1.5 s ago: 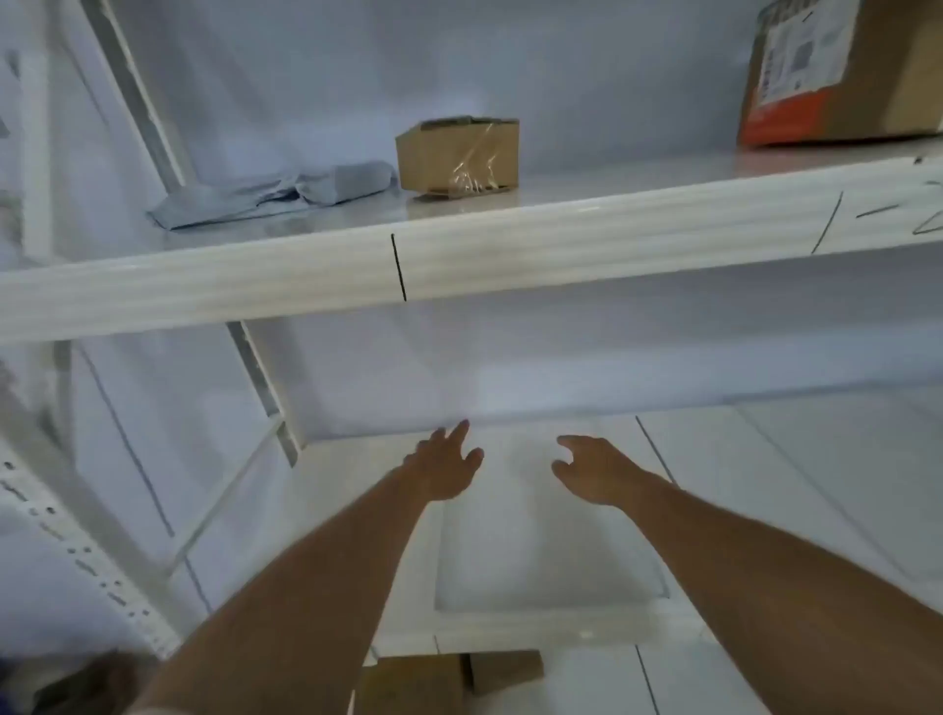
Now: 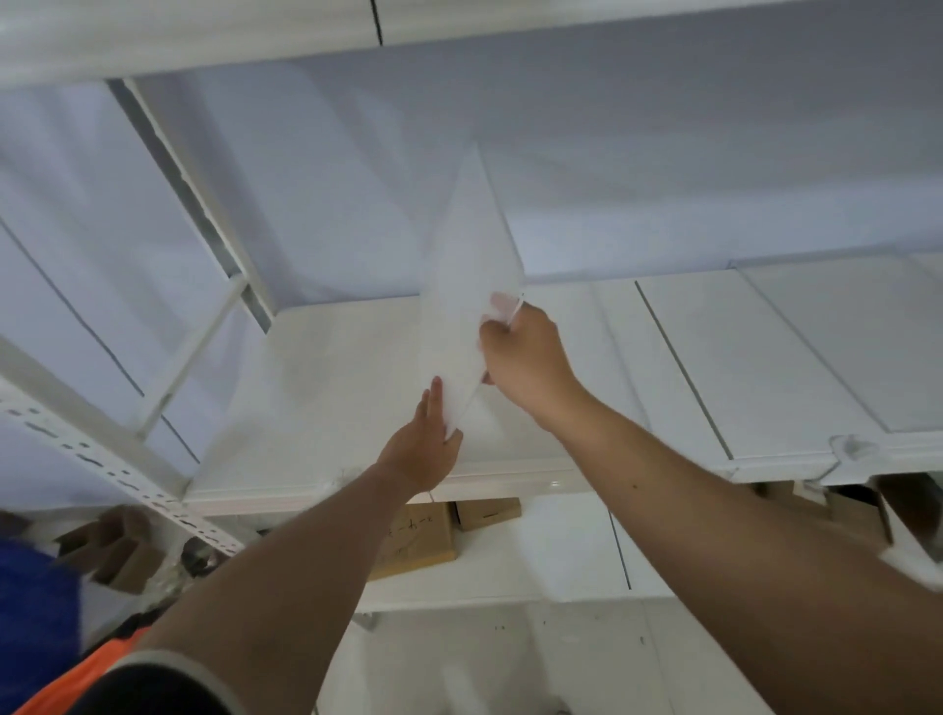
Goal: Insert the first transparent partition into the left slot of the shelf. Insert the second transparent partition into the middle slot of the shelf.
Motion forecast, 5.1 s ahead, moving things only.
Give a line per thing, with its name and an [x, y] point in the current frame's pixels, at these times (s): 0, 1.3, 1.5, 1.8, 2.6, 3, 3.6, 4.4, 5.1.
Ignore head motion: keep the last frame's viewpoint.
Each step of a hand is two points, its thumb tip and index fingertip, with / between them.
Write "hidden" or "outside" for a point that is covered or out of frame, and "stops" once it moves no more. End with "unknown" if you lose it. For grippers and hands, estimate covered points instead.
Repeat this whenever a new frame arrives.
transparent plastic partition: [469, 288] [373, 310] [369, 309] [344, 303] [340, 294] [339, 307] [319, 308] stops
transparent plastic partition: [575, 361] [575, 361] [575, 361] [575, 361] [575, 361] [575, 361] [575, 361] [528, 368] [525, 355]
left hand: [458, 427]/[436, 378] [332, 486]/[335, 476] [333, 484]/[334, 476] [333, 485]/[333, 479] [300, 434]/[286, 450] [299, 439]/[282, 460] [402, 387]/[408, 374] [530, 452]/[477, 397] [514, 450]/[475, 387]
right hand: [497, 331]/[475, 334] [321, 340]/[344, 332] [311, 345]/[332, 333] [282, 348]/[273, 335] [273, 355]/[286, 337] [273, 368]/[287, 354] [332, 332]/[348, 334] [592, 433]/[614, 403] [618, 376]/[616, 373]

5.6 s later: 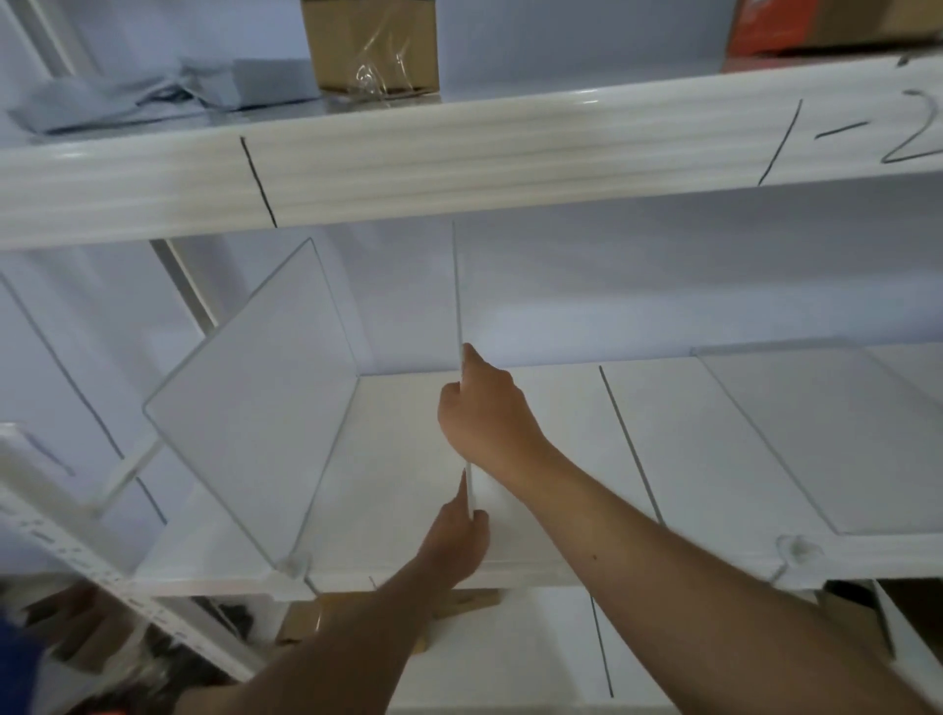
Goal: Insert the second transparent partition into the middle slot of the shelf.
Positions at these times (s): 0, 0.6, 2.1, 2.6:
transparent plastic partition: [463, 376] [457, 370] [832, 355] [821, 361]
left hand: [473, 507]/[472, 497] [486, 521]/[492, 518] [833, 550]/[813, 542] [832, 556]/[816, 550]
right hand: [459, 382]/[453, 370] [450, 409]/[449, 389] [935, 371]/[891, 347] [916, 384]/[877, 352]

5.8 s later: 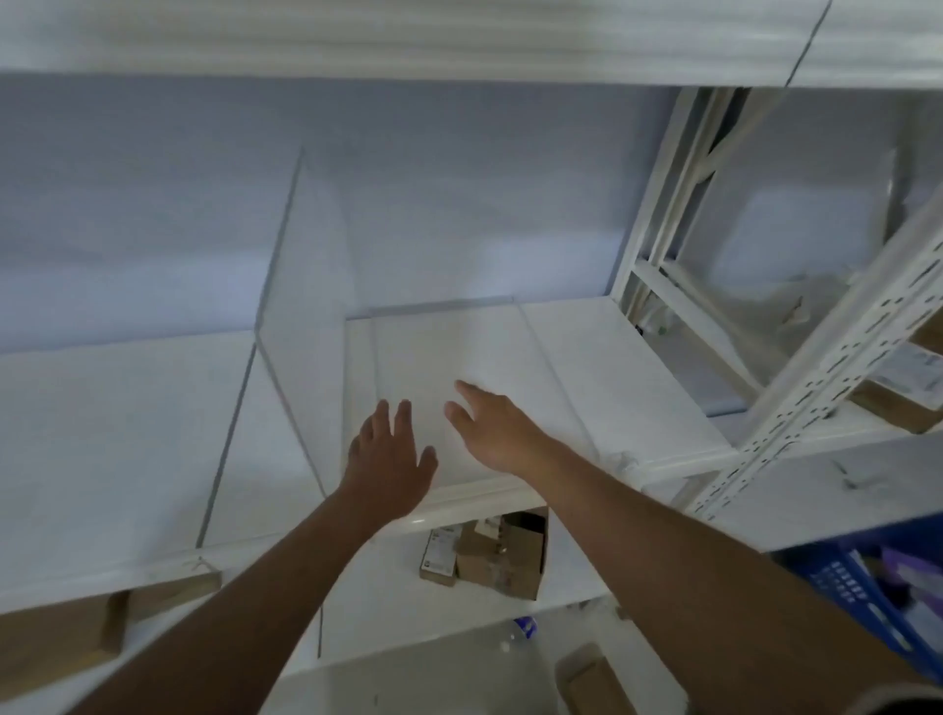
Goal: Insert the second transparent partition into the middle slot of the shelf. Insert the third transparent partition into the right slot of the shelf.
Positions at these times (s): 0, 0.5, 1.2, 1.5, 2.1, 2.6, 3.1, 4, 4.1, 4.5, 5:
transparent plastic partition: [471, 391] [487, 386] [472, 385] [482, 309] [461, 298] [634, 290] [658, 294] [642, 290] [638, 291] [629, 295] [616, 298]
left hand: [429, 444]/[399, 397] [475, 468]/[422, 425] [485, 492]/[438, 420] [456, 438]/[445, 374] [498, 425]/[487, 413] [635, 469]/[626, 464] [645, 460]/[637, 460] [658, 392]/[647, 383] [657, 392]/[648, 383] [654, 409]/[641, 405] [647, 454]/[608, 426]
right hand: [445, 400]/[457, 377] [548, 434]/[560, 402] [547, 408]/[543, 396] [517, 305]/[504, 262] [481, 352]/[475, 283] [670, 323]/[658, 259] [701, 330]/[691, 284] [670, 328]/[673, 256] [668, 327]/[665, 259] [661, 353]/[653, 310] [658, 370]/[641, 337]

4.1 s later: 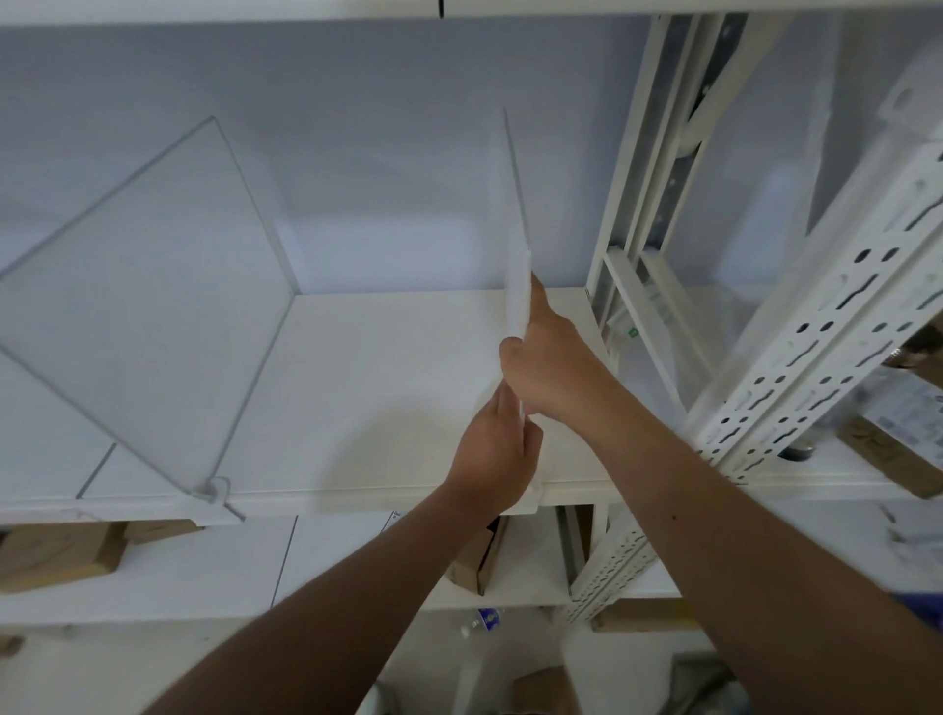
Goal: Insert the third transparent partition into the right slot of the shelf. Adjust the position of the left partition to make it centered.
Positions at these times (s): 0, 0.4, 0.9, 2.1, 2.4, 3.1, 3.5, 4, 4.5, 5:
transparent plastic partition: [150, 307] [150, 307] [150, 307] [150, 307] [150, 307] [150, 307] [150, 307] [155, 312] [216, 306] [200, 310]
transparent plastic partition: [517, 288] [518, 292] [518, 291] [416, 290] [420, 297] [438, 300] [485, 300] stops
left hand: [527, 408]/[526, 396] [528, 427]/[525, 420] [536, 474]/[505, 436] [443, 499]/[435, 487] [443, 492]/[428, 489] [359, 486]/[360, 495] [166, 483]/[129, 453] [202, 473]/[155, 406] [220, 488]/[204, 433] [186, 489]/[180, 440]
right hand: [515, 335]/[529, 253] [515, 364]/[527, 312] [518, 383]/[522, 342] [402, 403]/[421, 351] [396, 400]/[416, 350] [406, 432]/[425, 453] [189, 442]/[240, 406] [24, 394]/[104, 324] [93, 399]/[130, 343] [71, 402]/[111, 361]

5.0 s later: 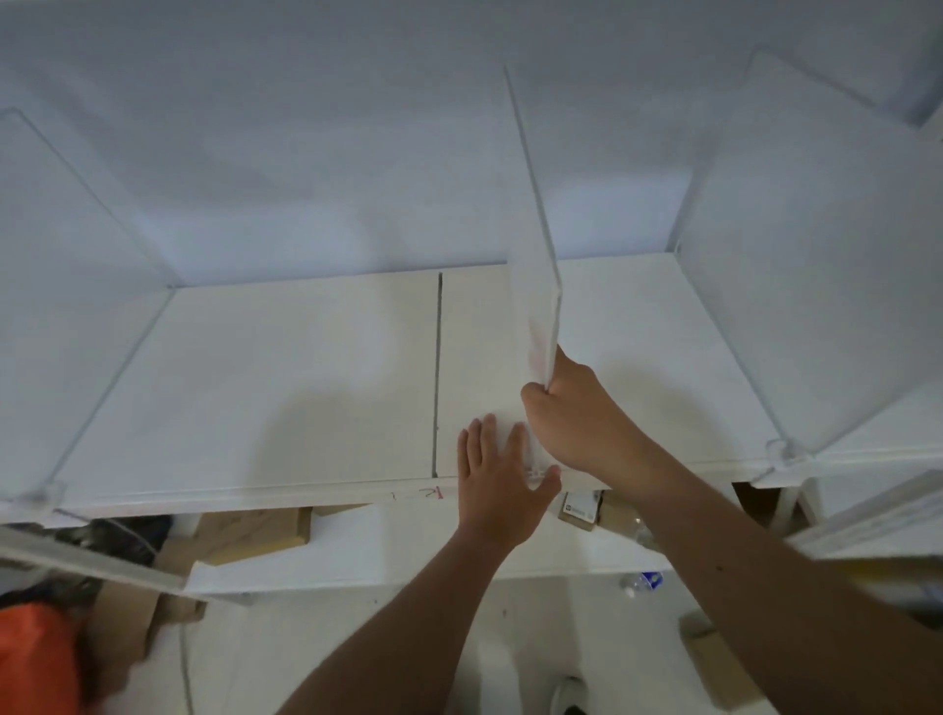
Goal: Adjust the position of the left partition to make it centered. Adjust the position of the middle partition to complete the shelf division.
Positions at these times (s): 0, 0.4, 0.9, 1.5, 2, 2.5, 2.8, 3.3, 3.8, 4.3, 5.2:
transparent plastic partition: [52, 302] [52, 302] [52, 302] [52, 302] [52, 302] [52, 302] [52, 302] [92, 306] [109, 306] [154, 302] [139, 301]
transparent plastic partition: [533, 280] [475, 284] [423, 291] [425, 285] [436, 287] stops
left hand: [554, 465]/[516, 416] [497, 470]/[451, 426] [455, 469]/[439, 436] [456, 473]/[437, 435] [354, 425]/[355, 441] outside outside outside/[21, 491] [19, 502]/[38, 500] [84, 497]/[104, 496] [102, 499]/[115, 499]
right hand: [530, 380]/[525, 336] [458, 381]/[460, 346] [399, 387]/[403, 326] [403, 393]/[407, 344] [371, 454]/[390, 491] [46, 456]/[88, 386] outside outside outside outside/[16, 382] outside/[21, 360]

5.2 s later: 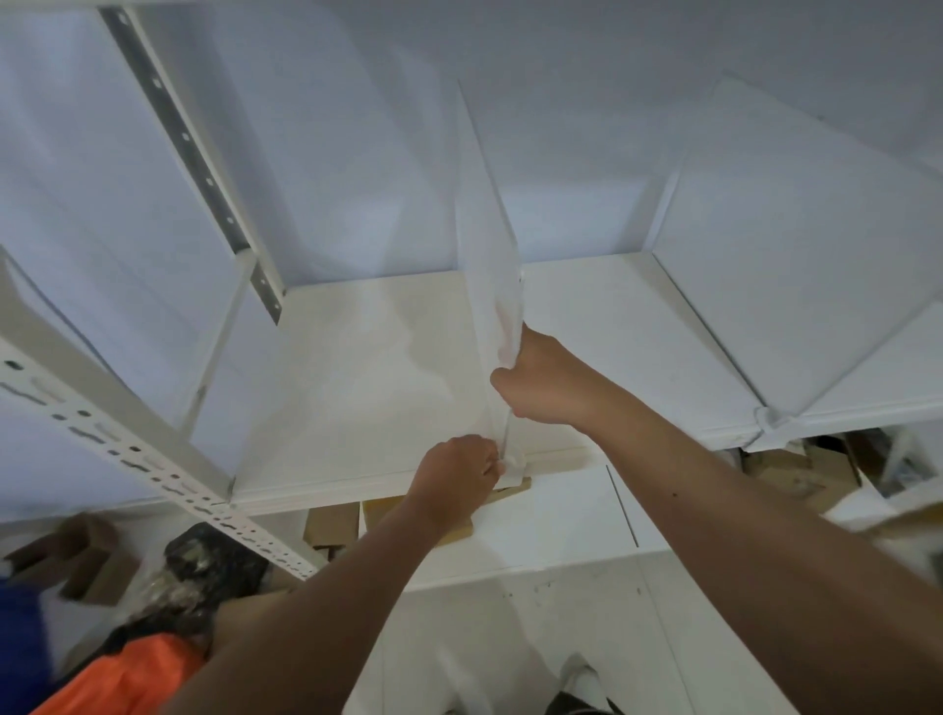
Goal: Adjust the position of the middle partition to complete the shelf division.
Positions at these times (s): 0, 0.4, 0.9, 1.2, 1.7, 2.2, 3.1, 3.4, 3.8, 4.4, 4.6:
transparent plastic partition: [788, 243] [788, 243] [788, 243] [788, 243] [788, 243] [788, 243] [787, 242] [784, 247] [810, 246] [819, 247] [819, 247]
left hand: [503, 459]/[493, 462] [507, 410]/[503, 427] [502, 404]/[503, 418] [508, 391]/[502, 421] [561, 408]/[555, 382] [825, 429]/[758, 388] [837, 392]/[831, 399] [842, 369]/[840, 394] [864, 401]/[856, 423] outside outside
right hand: [501, 371]/[488, 317] [503, 351]/[496, 311] [493, 343]/[487, 324] [490, 334]/[484, 325] [538, 369]/[524, 339] [875, 380]/[866, 405] [906, 317]/[878, 289] [889, 301]/[864, 292] [899, 305]/[873, 307] outside outside

